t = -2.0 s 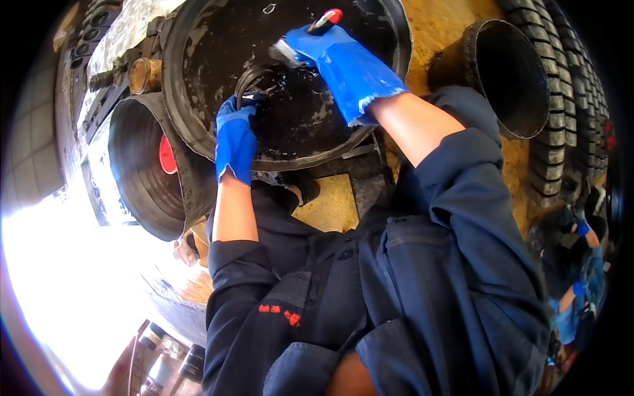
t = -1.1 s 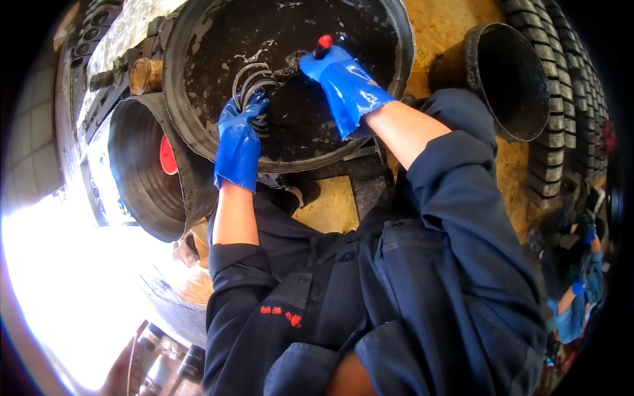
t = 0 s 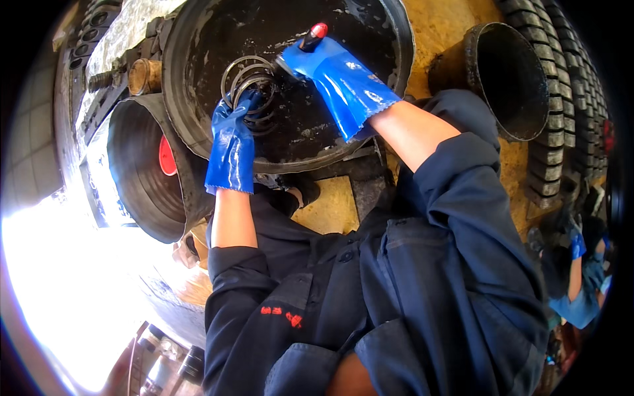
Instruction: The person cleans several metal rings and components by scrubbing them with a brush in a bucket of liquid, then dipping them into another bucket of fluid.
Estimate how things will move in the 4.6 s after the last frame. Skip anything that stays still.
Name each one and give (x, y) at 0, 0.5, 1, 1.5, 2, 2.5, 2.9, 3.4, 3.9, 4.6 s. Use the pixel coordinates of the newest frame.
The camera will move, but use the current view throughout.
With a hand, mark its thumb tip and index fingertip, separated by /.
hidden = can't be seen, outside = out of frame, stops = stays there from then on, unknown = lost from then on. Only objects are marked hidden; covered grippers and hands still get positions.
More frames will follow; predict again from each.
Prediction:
bunch of metal rings: (250, 91) (248, 94) (261, 103) (261, 103) (270, 98) (256, 92) (245, 97) (255, 91) (257, 95) (259, 80)
brush with red-tipped black handle: (300, 51) (310, 57) (286, 58) (306, 48) (320, 49) (309, 43) (265, 59) (319, 56) (292, 51) (299, 64)
left hand: (249, 102)/(243, 86) (244, 104)/(240, 89) (260, 107)/(259, 94) (272, 122)/(280, 108) (255, 115)/(277, 97) (258, 111)/(256, 97) (258, 100)/(249, 82) (256, 100)/(250, 86) (249, 100)/(244, 87) (251, 96)/(249, 79)
right hand: (288, 52)/(293, 61) (298, 60)/(307, 69) (265, 65)/(274, 72) (294, 53)/(298, 64) (310, 53)/(316, 60) (292, 47)/(298, 56) (251, 63)/(261, 73) (307, 57)/(318, 60) (270, 53)/(275, 65) (274, 80)/(289, 78)

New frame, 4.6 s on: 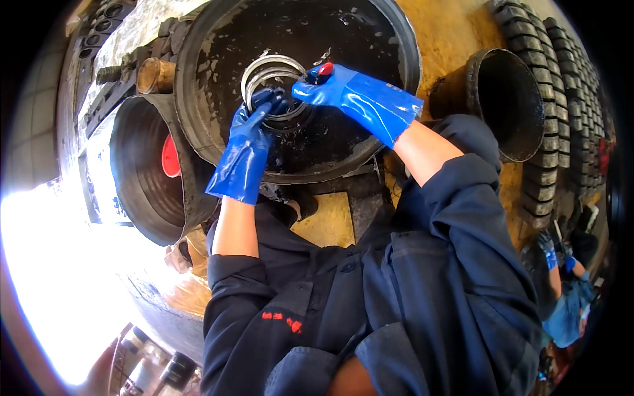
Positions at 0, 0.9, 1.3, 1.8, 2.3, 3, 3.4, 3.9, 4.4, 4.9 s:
bunch of metal rings: (275, 89) (276, 96) (265, 109) (261, 109) (272, 103) (267, 115) (265, 109) (268, 96) (281, 115) (296, 104)
brush with red-tipped black handle: (316, 78) (343, 70) (295, 76) (292, 74) (331, 72) (302, 57) (322, 69) (314, 88) (309, 106) (341, 79)
left hand: (267, 103)/(266, 87) (280, 103)/(284, 105) (272, 107)/(274, 97) (260, 108)/(261, 95) (261, 100)/(263, 99) (239, 103)/(239, 96) (231, 102)/(241, 95) (225, 98)/(243, 85) (283, 116)/(271, 88) (305, 121)/(307, 115)
right hand: (292, 91)/(304, 90) (335, 75)/(344, 73) (279, 81)/(286, 88) (277, 82)/(288, 91) (318, 77)/(326, 81) (285, 57)/(285, 68) (303, 66)/(304, 73) (290, 106)/(299, 105) (318, 112)/(312, 109) (335, 86)/(342, 82)

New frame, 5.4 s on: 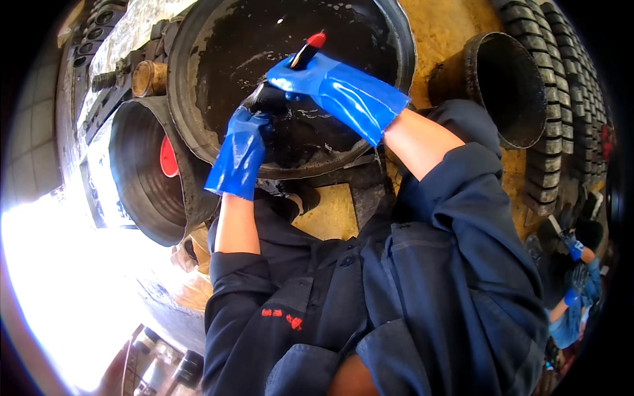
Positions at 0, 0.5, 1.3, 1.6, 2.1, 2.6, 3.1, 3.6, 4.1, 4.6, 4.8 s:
bunch of metal rings: (262, 107) (262, 112) (254, 92) (268, 93) (259, 112) (276, 100) (264, 116) (263, 114) (279, 113) (261, 124) (265, 111)
brush with red-tipped black handle: (290, 69) (318, 66) (324, 66) (311, 71) (284, 119) (322, 72) (318, 84) (282, 81) (321, 70) (275, 95) (291, 99)
left hand: (268, 112)/(268, 95) (249, 107)/(252, 97) (220, 95)/(231, 80) (229, 98)/(243, 77) (269, 111)/(267, 104) (287, 105)/(294, 98) (275, 127)/(269, 123) (277, 119)/(275, 99) (275, 114)/(275, 99) (272, 124)/(274, 115) (245, 93)/(274, 92)
right hand: (271, 75)/(275, 83) (304, 70)/(313, 76) (301, 71)/(308, 78) (287, 81)/(290, 88) (295, 125)/(288, 118) (311, 84)/(317, 80) (310, 92)/(323, 88) (265, 89)/(273, 95) (307, 75)/(318, 81) (260, 105)/(266, 108) (276, 104)/(275, 100)

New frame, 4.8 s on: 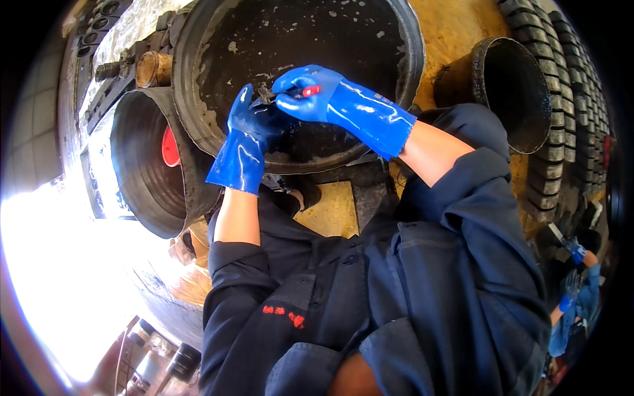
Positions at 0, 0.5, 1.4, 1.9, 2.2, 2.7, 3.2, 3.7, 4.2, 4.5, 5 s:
bunch of metal rings: (268, 106) (264, 102) (270, 111) (272, 96) (256, 91) (264, 85) (279, 104) (258, 102) (266, 96) (262, 101) (259, 101)
brush with red-tipped black handle: (296, 94) (316, 115) (286, 62) (321, 59) (324, 59) (303, 71) (302, 98) (318, 57) (319, 59) (282, 66) (286, 63)
left hand: (248, 87)/(278, 87) (270, 119)/(279, 104) (273, 110)/(272, 87) (267, 111)/(265, 91) (244, 97)/(242, 83) (251, 98)/(255, 87) (273, 103)/(270, 81) (262, 110)/(258, 101) (260, 97)/(258, 85) (250, 95)/(248, 83) (256, 103)/(253, 86)
right hand: (280, 98)/(279, 94) (310, 129)/(311, 125) (268, 63)/(269, 70) (309, 53)/(312, 67) (308, 64)/(315, 74) (278, 86)/(291, 88) (297, 110)/(298, 103) (308, 54)/(313, 61) (301, 54)/(307, 66) (268, 76)/(283, 81) (276, 70)/(285, 77)

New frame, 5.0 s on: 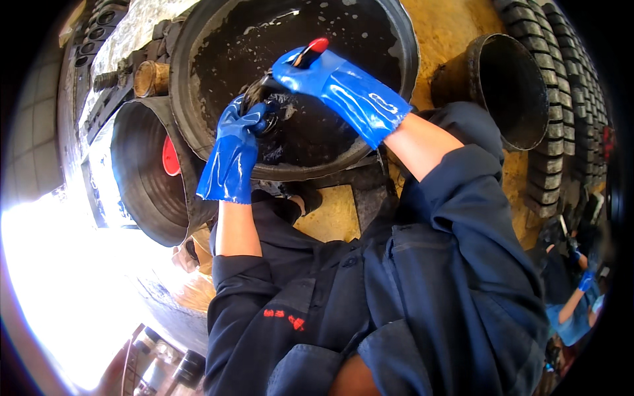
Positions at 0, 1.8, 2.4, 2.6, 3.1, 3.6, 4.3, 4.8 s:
bunch of metal rings: (261, 107) (272, 107) (256, 109) (268, 98) (276, 104) (267, 98) (256, 118) (283, 93)
brush with red-tipped black handle: (286, 68) (290, 64) (281, 71) (317, 58) (303, 53) (332, 57) (310, 66) (331, 56)
left hand: (258, 109)/(255, 92) (275, 108)/(273, 88) (261, 118)/(255, 98) (268, 112)/(264, 91) (266, 112)/(263, 93) (259, 107)/(252, 86) (264, 128)/(265, 116) (291, 121)/(294, 103)
right hand: (277, 76)/(286, 82) (274, 72)/(281, 83) (267, 76)/(281, 86) (308, 58)/(316, 66) (294, 55)/(293, 59) (319, 57)/(319, 62) (299, 73)/(307, 80) (319, 57)/(324, 63)

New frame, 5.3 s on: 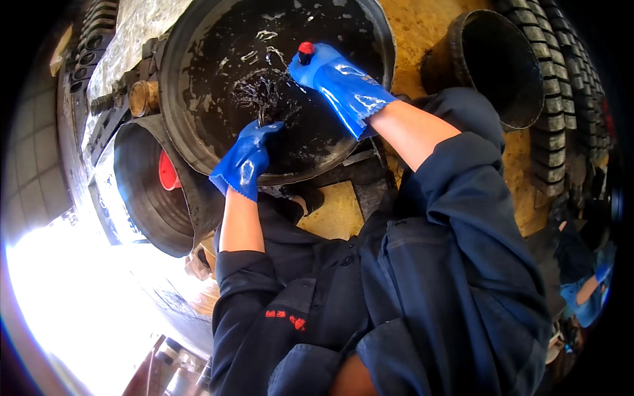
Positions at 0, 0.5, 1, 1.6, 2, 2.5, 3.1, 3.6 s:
bunch of metal rings: (263, 111) (260, 113) (255, 106) (258, 104) (262, 92) (258, 105) (245, 103) (242, 99)
brush with red-tipped black handle: (302, 61) (321, 63) (263, 77) (280, 59) (306, 48) (270, 54) (302, 53) (279, 80)
left hand: (276, 129)/(281, 119) (252, 128)/(255, 117) (261, 111)/(256, 93) (260, 113)/(255, 97) (261, 110)/(255, 91) (256, 113)/(249, 92) (241, 105)/(240, 91) (243, 106)/(239, 90)
right hand: (293, 62)/(299, 66) (314, 73)/(322, 69) (252, 80)/(261, 86) (267, 69)/(269, 74) (286, 56)/(291, 64) (258, 59)/(264, 63) (290, 60)/(298, 67) (266, 92)/(275, 97)

